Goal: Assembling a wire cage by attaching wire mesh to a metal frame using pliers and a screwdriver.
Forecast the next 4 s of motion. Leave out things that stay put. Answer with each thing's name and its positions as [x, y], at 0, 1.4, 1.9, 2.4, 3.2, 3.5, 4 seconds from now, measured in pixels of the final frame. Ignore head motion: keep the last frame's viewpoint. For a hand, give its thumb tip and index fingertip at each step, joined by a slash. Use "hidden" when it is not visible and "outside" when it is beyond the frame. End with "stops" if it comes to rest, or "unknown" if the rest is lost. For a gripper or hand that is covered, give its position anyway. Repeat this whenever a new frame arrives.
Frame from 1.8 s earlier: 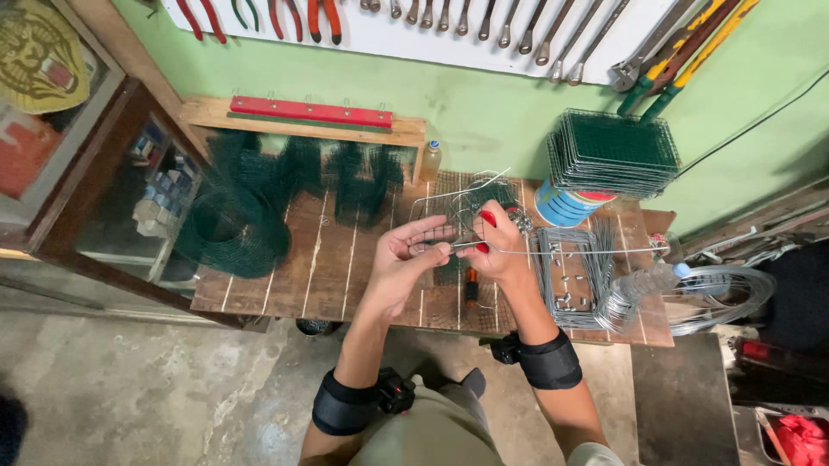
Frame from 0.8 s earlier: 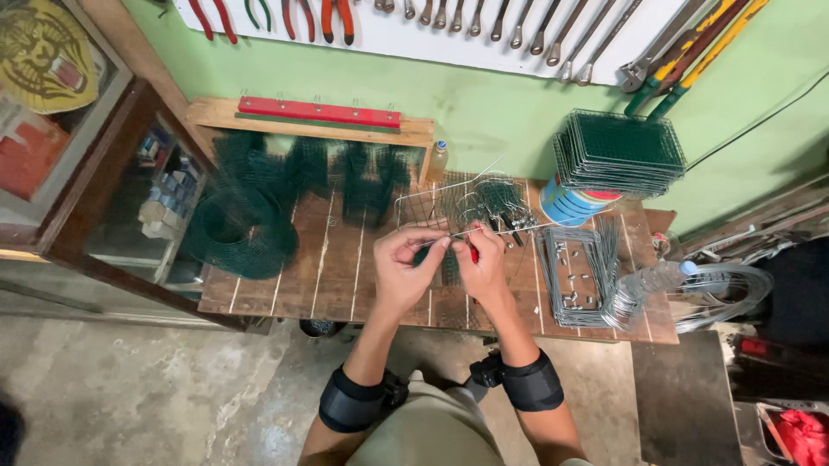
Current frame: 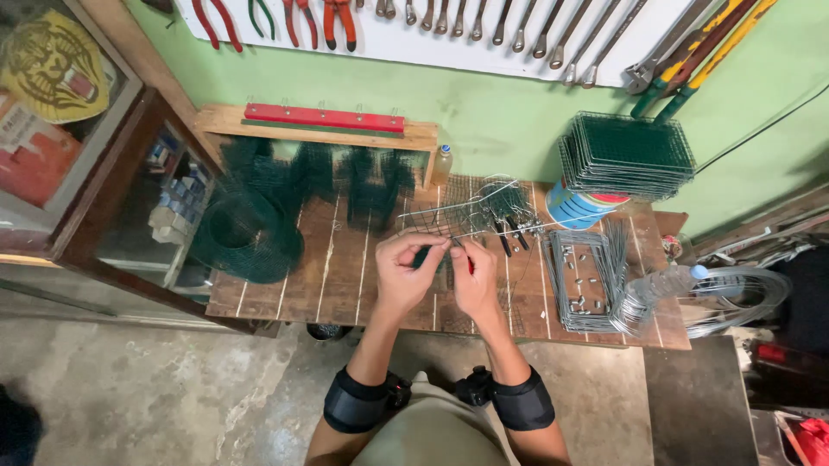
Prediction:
red-handled pliers: [468, 258] [501, 237] [474, 249] [488, 242] [494, 248] [499, 250] [461, 251]
bent wire frame with mesh piece: [444, 217] [452, 248] [432, 201] [452, 196] [458, 200] [454, 208] [442, 196]
left hand: [441, 246]/[441, 239] [433, 244]/[435, 231] [426, 222]/[419, 201] [437, 234]/[432, 201] [439, 234]/[428, 205] [431, 239]/[430, 207] [432, 229]/[423, 197]
right hand: [454, 247]/[461, 255] [480, 222]/[481, 232] [452, 233]/[447, 235] [469, 225]/[470, 236] [473, 229]/[475, 239] [479, 235]/[482, 242] [451, 242]/[450, 255]

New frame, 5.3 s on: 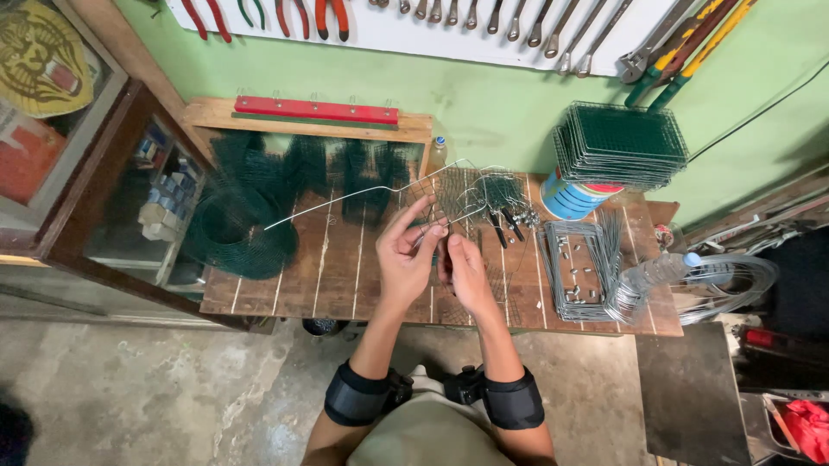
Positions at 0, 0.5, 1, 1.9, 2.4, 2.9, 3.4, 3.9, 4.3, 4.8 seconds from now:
red-handled pliers: [449, 252] [448, 251] [461, 247] [474, 238] [463, 249] [462, 250] [477, 233] [477, 239] [473, 246] [466, 253]
bent wire frame with mesh piece: [443, 197] [434, 201] [433, 203] [445, 205] [443, 201] [439, 202] [444, 210] [445, 217] [442, 213] [443, 207]
left hand: [436, 228]/[426, 197] [434, 229]/[431, 207] [433, 232]/[425, 208] [438, 240]/[428, 202] [436, 234]/[426, 204] [432, 235]/[423, 205] [433, 242]/[428, 206] [433, 247]/[428, 205] [430, 244]/[423, 201] [434, 240]/[427, 205]
right hand: [456, 234]/[446, 259] [454, 234]/[446, 261] [449, 236]/[452, 248] [448, 246]/[461, 229] [451, 243]/[458, 257] [446, 245]/[452, 236] [455, 251]/[460, 219] [454, 255]/[470, 235] [446, 254]/[467, 236] [445, 247]/[460, 248]

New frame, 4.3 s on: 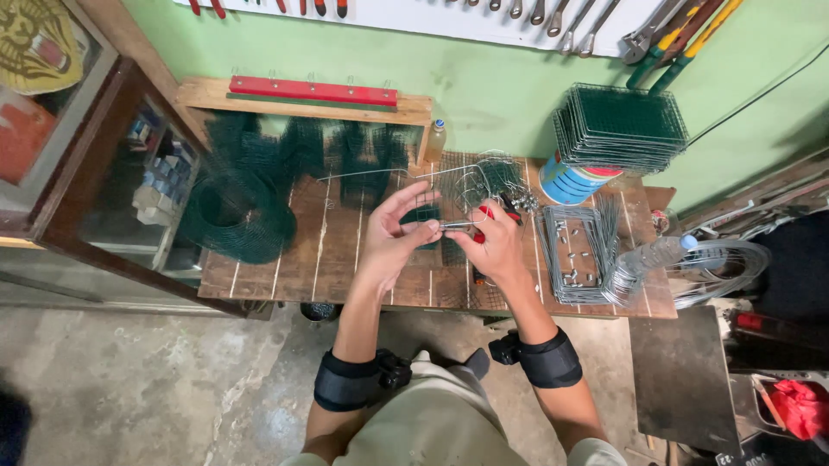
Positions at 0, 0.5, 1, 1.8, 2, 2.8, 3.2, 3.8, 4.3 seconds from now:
red-handled pliers: [475, 228] [468, 235] [496, 242] [522, 231] [539, 228] [602, 217] [599, 222] [590, 224] [586, 224]
bent wire frame with mesh piece: [444, 194] [446, 188] [453, 189] [481, 200] [497, 192] [565, 176] [558, 175] [547, 176] [540, 179]
left hand: [433, 224]/[425, 182] [437, 220]/[430, 185] [447, 229]/[431, 184] [471, 241]/[462, 188] [485, 232]/[486, 201] [548, 212]/[548, 181] [543, 211]/[541, 181] [535, 205]/[534, 181] [520, 209]/[522, 189]
right hand: [448, 236]/[469, 218] [447, 229]/[462, 230] [470, 234]/[477, 224] [509, 223]/[507, 228] [523, 218]/[522, 224] [588, 200]/[582, 209] [584, 202]/[577, 210] [575, 205]/[570, 212] [568, 206]/[564, 215]

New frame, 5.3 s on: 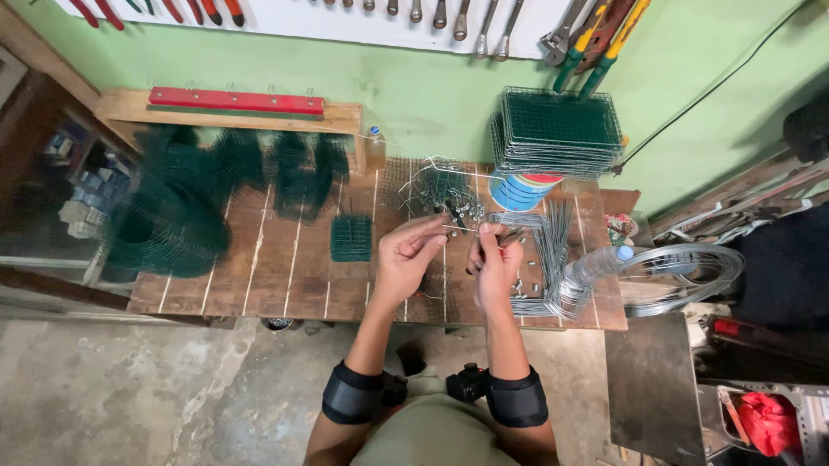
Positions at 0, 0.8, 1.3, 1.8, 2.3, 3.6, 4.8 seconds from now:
red-handled pliers: [501, 247] [489, 252] [489, 252] [489, 251] [486, 253] [478, 251] [474, 249]
bent wire frame with mesh piece: [453, 199] [454, 197] [453, 198] [452, 196] [448, 198] [435, 206] [440, 204]
left hand: [440, 241]/[441, 218] [435, 224]/[429, 220] [437, 222]/[419, 237] [436, 226]/[413, 245] [429, 227]/[407, 246] [439, 245]/[441, 221] [444, 253]/[436, 216]
right hand: [487, 226]/[483, 234] [473, 231]/[468, 240] [473, 231]/[471, 237] [472, 231]/[470, 236] [466, 232]/[464, 238] [465, 233]/[460, 244] [462, 234]/[457, 246]

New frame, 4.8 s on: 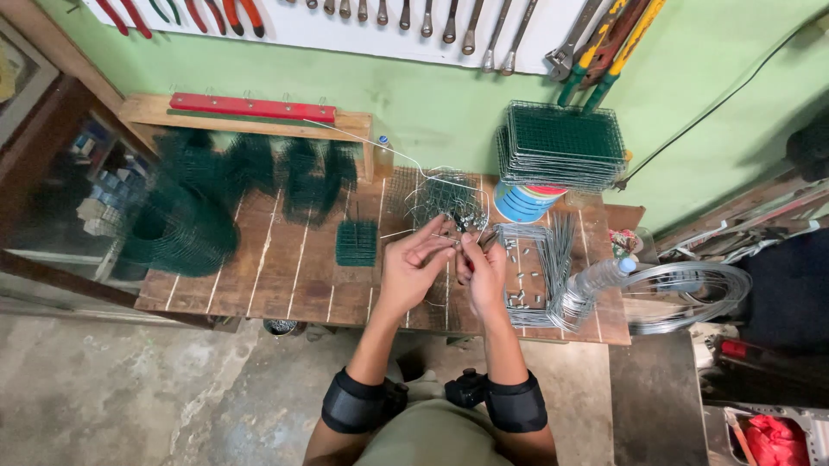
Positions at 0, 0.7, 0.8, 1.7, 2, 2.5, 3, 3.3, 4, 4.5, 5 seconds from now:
red-handled pliers: [479, 251] [468, 251] [468, 251] [467, 252] [468, 251] [505, 249] [503, 234] [479, 216] [441, 224] [428, 227] [421, 229]
bent wire frame with mesh piece: [447, 206] [447, 207] [447, 208] [445, 208] [447, 207] [459, 224] [443, 230] [419, 203] [423, 165] [399, 166] [394, 165]
left hand: [450, 254]/[442, 218] [445, 243]/[435, 221] [444, 243]/[435, 219] [441, 245]/[435, 221] [442, 244]/[437, 219] [441, 247]/[438, 225] [408, 234]/[426, 222] [390, 196]/[400, 188] [394, 209]/[394, 177] [382, 207]/[379, 175] [374, 207]/[369, 175]
right hand: [468, 236]/[462, 248] [457, 242]/[454, 252] [458, 242]/[455, 251] [455, 244]/[455, 254] [456, 244]/[455, 255] [493, 239]/[491, 245] [477, 221]/[470, 214] [452, 202]/[443, 201] [452, 192]/[439, 191] [437, 195]/[425, 195] [429, 199]/[418, 196]

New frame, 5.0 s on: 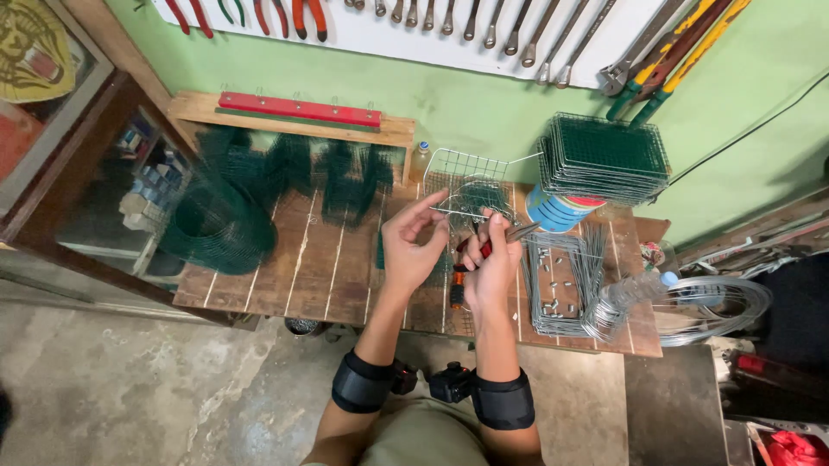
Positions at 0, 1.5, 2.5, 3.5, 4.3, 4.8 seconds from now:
bent wire frame with mesh piece: [466, 183] [462, 193] [471, 192] [469, 199] [470, 198] [464, 196]
left hand: [445, 223]/[442, 192] [438, 230]/[438, 202] [448, 232]/[447, 199] [441, 223]/[438, 209] [439, 229]/[436, 204] [451, 240]/[435, 199]
right hand: [500, 216]/[486, 213] [494, 223]/[482, 220] [506, 223]/[492, 221] [494, 237]/[484, 226] stops

